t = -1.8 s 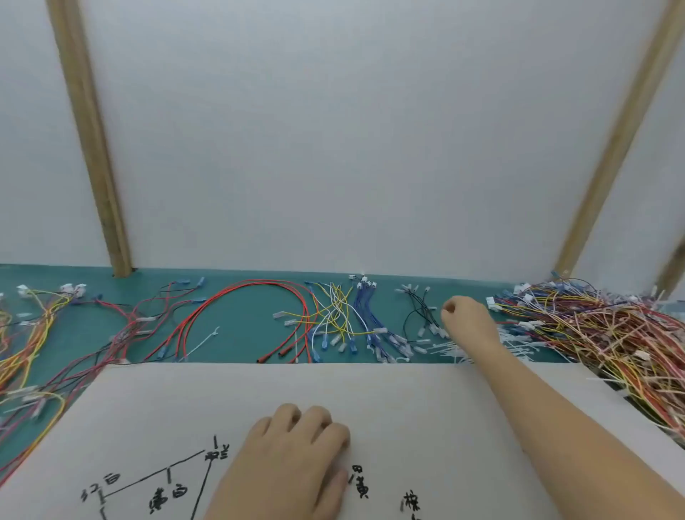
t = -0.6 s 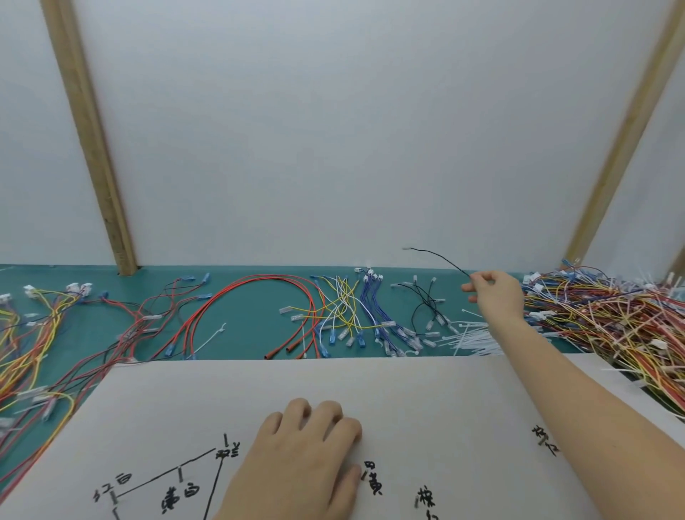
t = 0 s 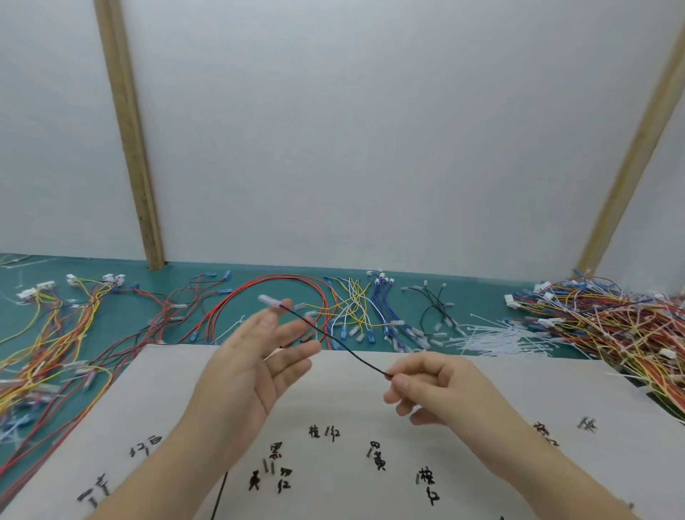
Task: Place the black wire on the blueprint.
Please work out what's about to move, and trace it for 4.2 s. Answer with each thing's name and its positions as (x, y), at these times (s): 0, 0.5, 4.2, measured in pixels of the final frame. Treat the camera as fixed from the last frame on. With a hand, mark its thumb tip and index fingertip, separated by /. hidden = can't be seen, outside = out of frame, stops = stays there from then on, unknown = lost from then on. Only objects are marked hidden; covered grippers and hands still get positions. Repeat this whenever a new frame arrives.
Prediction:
black wire: (336, 341) (367, 336) hidden
left hand: (280, 317)/(295, 303) (289, 340)/(311, 335) unknown
right hand: (390, 380)/(382, 379) (441, 345)/(432, 325) unknown

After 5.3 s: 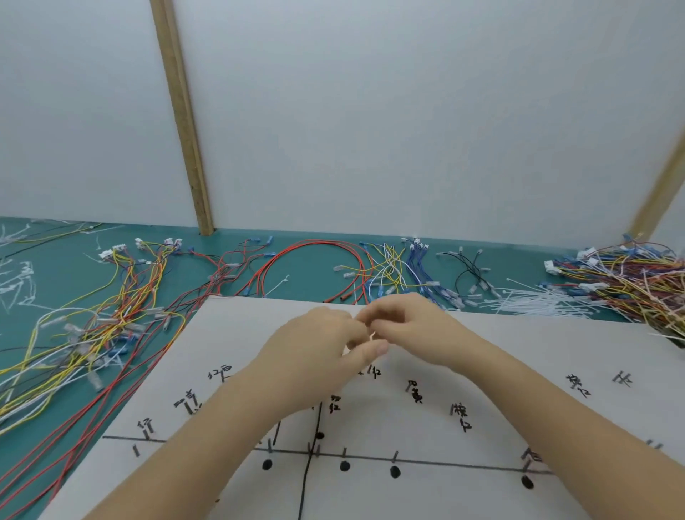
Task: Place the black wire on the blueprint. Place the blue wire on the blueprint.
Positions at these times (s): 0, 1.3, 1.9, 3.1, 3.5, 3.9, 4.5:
blue double wire with white connector: hidden (456, 263) (462, 225) (383, 309) stops
left hand: (386, 339)/(368, 356) (372, 377)/(378, 336) (398, 320)/(390, 284) (316, 319)/(330, 318) (308, 288)/(321, 302) (302, 295)/(314, 306) (305, 285)/(308, 314)
right hand: (371, 327)/(353, 329) (446, 255)/(448, 246) (436, 246)/(434, 228) (468, 287)/(480, 278) (462, 295)/(463, 275) (473, 288)/(470, 268) (473, 285)/(472, 272)

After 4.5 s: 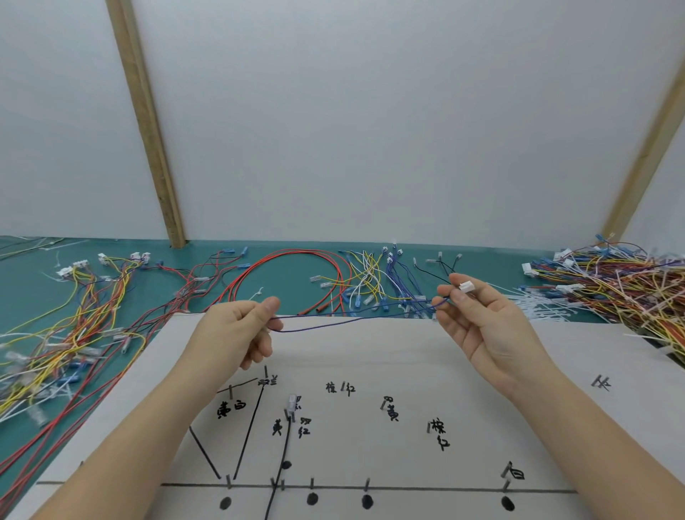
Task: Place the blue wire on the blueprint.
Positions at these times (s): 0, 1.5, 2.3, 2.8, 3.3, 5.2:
blue double wire with white connector: (351, 319) (367, 330) (363, 315) (336, 342) hidden hidden
left hand: (274, 297)/(278, 328) (317, 357)/(321, 368) (289, 313)/(296, 329) (256, 355)/(278, 365) unknown
right hand: (449, 291)/(447, 277) (453, 289)/(454, 275) (458, 295)/(462, 277) (434, 302)/(439, 285) unknown

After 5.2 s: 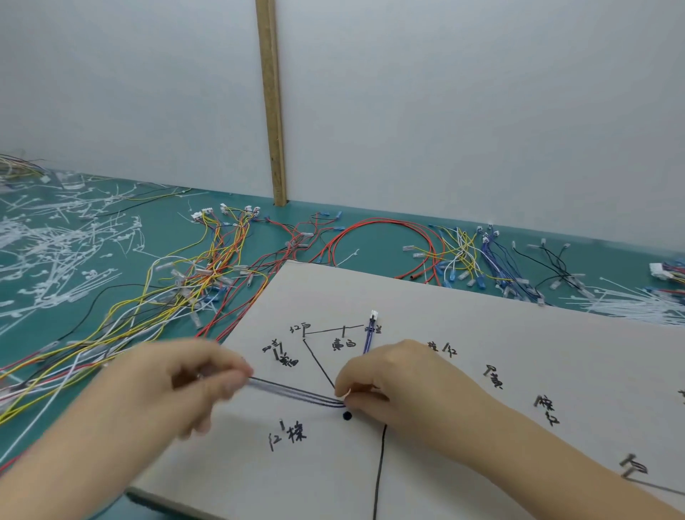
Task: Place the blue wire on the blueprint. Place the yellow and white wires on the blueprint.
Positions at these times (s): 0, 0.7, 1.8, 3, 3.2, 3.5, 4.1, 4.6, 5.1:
blue double wire with white connector: hidden (334, 396) (329, 399) (353, 398) stops
yellow and white wire pair: hidden hidden hidden (461, 251) (481, 210) (510, 188) (484, 241) (541, 198) (506, 287)

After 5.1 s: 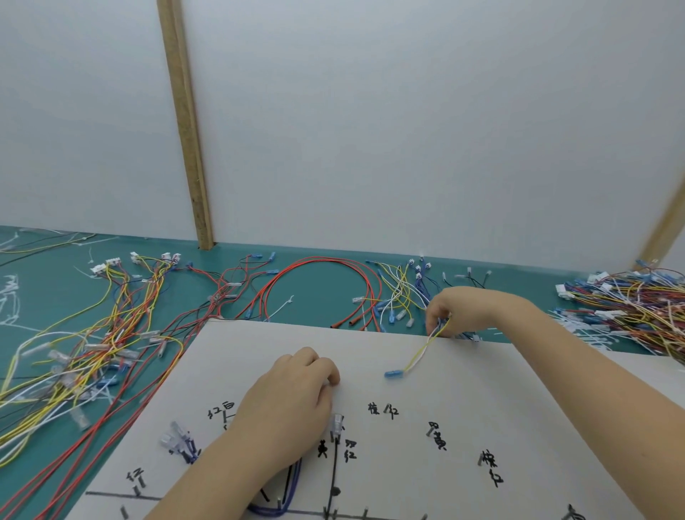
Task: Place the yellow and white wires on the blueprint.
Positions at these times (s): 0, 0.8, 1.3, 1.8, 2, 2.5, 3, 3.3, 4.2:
yellow and white wire pair: (440, 325) (483, 259) (414, 351) (380, 365) (392, 383) (395, 377) (395, 351) (403, 350) (321, 348)
left hand: (327, 365)/(343, 361) (330, 361)/(344, 359) (432, 299)/(445, 305) (403, 316)/(425, 314) (424, 345)/(445, 333) (417, 342)/(439, 336) (403, 338)/(425, 319) (425, 350)/(435, 360) (353, 330)/(374, 342)
right hand: (443, 332)/(431, 338) (446, 244)/(441, 242) (373, 375)/(371, 378) (409, 331)/(403, 362) (450, 294)/(418, 294) (461, 297)/(454, 292) (477, 280)/(475, 278) (489, 278)/(478, 277) (425, 284)/(424, 267)

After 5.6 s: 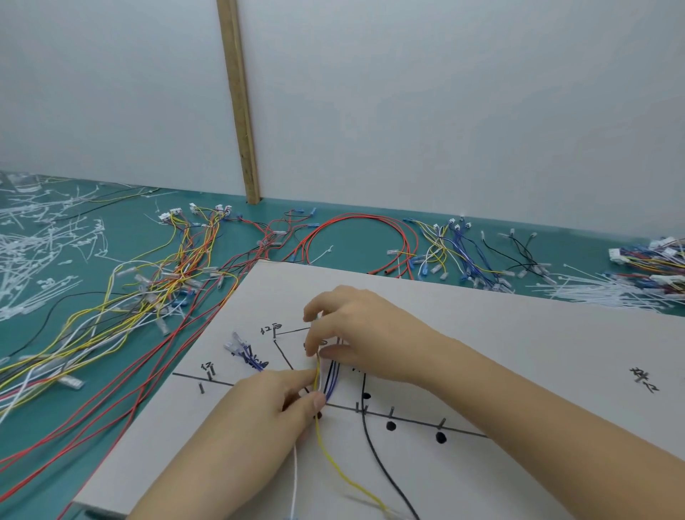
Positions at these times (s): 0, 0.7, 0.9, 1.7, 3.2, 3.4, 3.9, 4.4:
yellow and white wire pair: (314, 413) (304, 405) (301, 400) (316, 410) (313, 406) (316, 403) stops
left hand: (322, 378)/(324, 382) (313, 376)/(324, 373) (307, 373)/(322, 371) (327, 398)/(325, 402) (263, 385)/(273, 390) (239, 349)/(252, 348) (241, 344)/(247, 340) (233, 328)/(263, 320)
right hand: (316, 348)/(302, 348) (366, 437)/(333, 408) (353, 448)/(345, 436) (334, 447)/(294, 372) (333, 444)/(294, 402) (334, 445)/(298, 410) (336, 445)/(300, 415) (337, 443)/(301, 423)

